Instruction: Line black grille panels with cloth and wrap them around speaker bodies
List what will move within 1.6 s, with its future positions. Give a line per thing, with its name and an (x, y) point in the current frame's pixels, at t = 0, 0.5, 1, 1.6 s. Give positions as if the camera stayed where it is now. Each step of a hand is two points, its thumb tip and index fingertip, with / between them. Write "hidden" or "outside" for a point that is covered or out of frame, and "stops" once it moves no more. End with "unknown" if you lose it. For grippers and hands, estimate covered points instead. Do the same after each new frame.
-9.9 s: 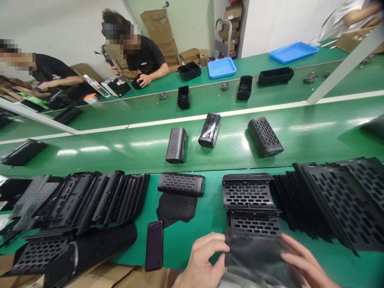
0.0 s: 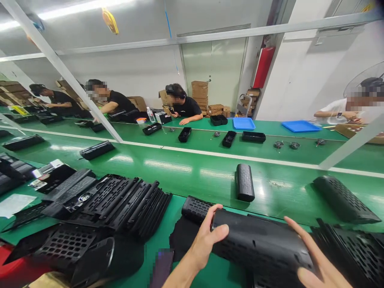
black speaker body with grille: (261, 242) (253, 249) (242, 224) (225, 175)
left hand: (225, 227)/(221, 207) (221, 227)/(219, 215) (209, 209)/(209, 193) (199, 241)/(198, 244)

